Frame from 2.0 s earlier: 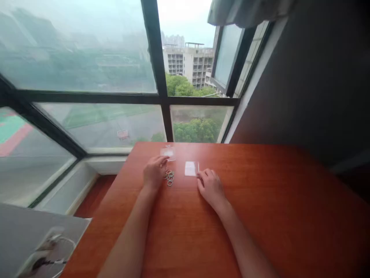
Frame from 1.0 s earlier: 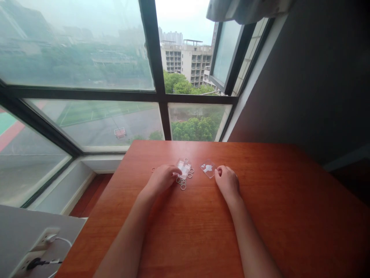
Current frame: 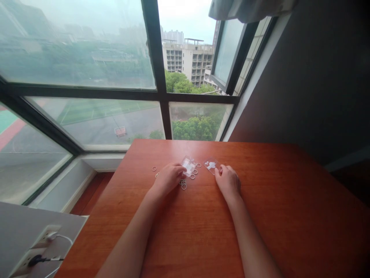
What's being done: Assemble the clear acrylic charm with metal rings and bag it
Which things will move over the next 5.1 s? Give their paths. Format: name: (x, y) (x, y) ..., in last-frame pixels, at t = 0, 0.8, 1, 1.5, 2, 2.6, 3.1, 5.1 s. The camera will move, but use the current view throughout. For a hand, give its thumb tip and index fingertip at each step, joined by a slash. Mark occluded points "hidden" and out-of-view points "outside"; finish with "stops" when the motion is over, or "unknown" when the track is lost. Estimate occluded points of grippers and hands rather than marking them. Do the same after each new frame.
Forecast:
clear plastic lid with white pattern: (212, 167) (206, 168) (205, 167) stops
small yellow ring: (159, 175) (159, 175) (159, 175) (159, 175) (172, 179) (190, 184) stops
left hand: (183, 173)/(187, 174) (185, 175)/(189, 176) (187, 177)/(191, 178) (189, 175)/(194, 171) (164, 172)/(158, 171) (191, 186)/(196, 183) (182, 174)/(185, 172) (187, 181)/(192, 176)
right hand: (216, 169)/(218, 172) (214, 171)/(214, 174) (210, 173)/(208, 174) (204, 177)/(197, 173) (206, 175)/(203, 175) (201, 180)/(197, 178) (205, 176)/(201, 174) (208, 178)/(204, 174)

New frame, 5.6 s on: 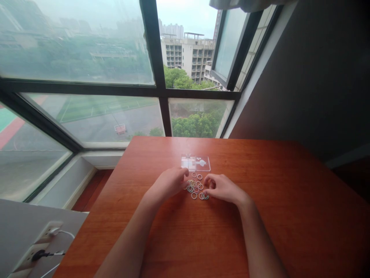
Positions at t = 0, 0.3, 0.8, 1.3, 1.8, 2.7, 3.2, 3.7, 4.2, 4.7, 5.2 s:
small pale green ring: (202, 195) (197, 188) (200, 184) stops
left hand: (186, 184)/(186, 180) (188, 185)/(188, 185) (185, 177)/(185, 181) (185, 177)/(185, 179) (184, 177)/(184, 179) (183, 178)/(183, 180) (185, 180)/(186, 179) (186, 179)/(186, 179) (192, 176)/(196, 176) (182, 161)/(184, 160) (182, 159)/(183, 159)
right hand: (206, 191)/(205, 188) (201, 188)/(202, 190) (203, 178)/(200, 179) (197, 185)/(196, 188) (201, 179)/(200, 181) (198, 186)/(195, 187) (205, 178)/(202, 177) (202, 180)/(201, 181) (198, 175)/(197, 176) (201, 174)/(200, 176) (205, 175)/(202, 173)

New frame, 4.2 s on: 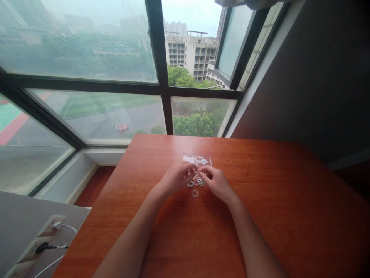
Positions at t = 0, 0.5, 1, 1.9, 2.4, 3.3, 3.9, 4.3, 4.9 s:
left hand: (194, 174)/(197, 174) (184, 159)/(186, 159) (184, 157)/(185, 157) (184, 164)/(185, 165) (186, 164)/(188, 164) (200, 172)/(200, 174) (183, 161)/(184, 162) (183, 161)/(185, 162) (185, 163)/(188, 163)

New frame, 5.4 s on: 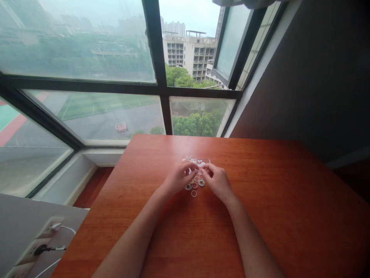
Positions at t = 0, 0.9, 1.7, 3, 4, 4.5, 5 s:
left hand: (197, 171)/(199, 172) (182, 162)/(183, 161) (182, 162)/(185, 161) (188, 166)/(190, 166) (182, 163)/(185, 163) (186, 164)/(189, 164) (194, 172)/(196, 175)
right hand: (202, 170)/(201, 172) (201, 172)/(200, 174) (198, 181)/(197, 183) (199, 173)/(197, 171) (200, 180)/(199, 181) (200, 175)/(199, 176) (199, 173)/(198, 174)

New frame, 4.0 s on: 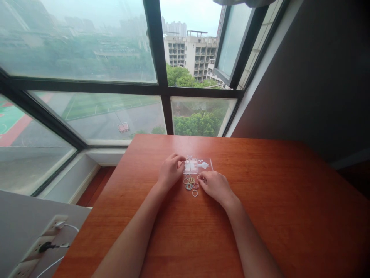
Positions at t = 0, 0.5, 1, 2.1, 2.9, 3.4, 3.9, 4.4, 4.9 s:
small cream ring: (195, 193) (195, 193) (195, 193) (195, 192) (197, 194) (196, 191) (201, 171) (200, 170) hidden
left hand: (183, 163)/(186, 162) (187, 164)/(190, 164) (195, 172)/(197, 174) (183, 162)/(186, 161) (184, 163)/(187, 162) (184, 163)/(188, 162) (200, 171)/(200, 172) (198, 171)/(200, 173) (183, 162)/(184, 161)
right hand: (201, 179)/(200, 180) (201, 175)/(200, 175) (200, 173)/(200, 174) (199, 190)/(197, 193) (200, 186)/(197, 188) (199, 188)/(197, 191) (204, 172)/(203, 172) (203, 171)/(202, 172) (209, 172)/(207, 173)

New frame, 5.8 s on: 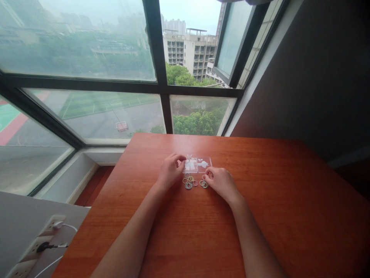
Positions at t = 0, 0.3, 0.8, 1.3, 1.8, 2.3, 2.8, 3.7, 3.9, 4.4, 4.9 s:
small pink ring: (195, 183) (195, 183) (195, 183) (195, 183) (195, 183) (195, 183) (195, 183) (195, 183) (196, 183) (200, 170) (201, 169)
left hand: (184, 162)/(186, 162) (197, 168)/(197, 170) (199, 171)/(199, 173) (188, 159)/(190, 159) (184, 161)/(187, 160) (189, 163)/(192, 163) (199, 169)/(199, 172) (186, 162)/(189, 161) (187, 163)/(190, 162) (198, 170)/(198, 171) (199, 169)/(199, 172)
right hand: (207, 176)/(207, 177) (205, 170)/(204, 171) (203, 170)/(202, 170) (202, 173)/(200, 174) (197, 187)/(196, 188) (201, 173)/(200, 174) (203, 168)/(202, 169) (198, 181)/(198, 183) (198, 182)/(198, 185) (203, 171)/(203, 171) (203, 170)/(203, 171)

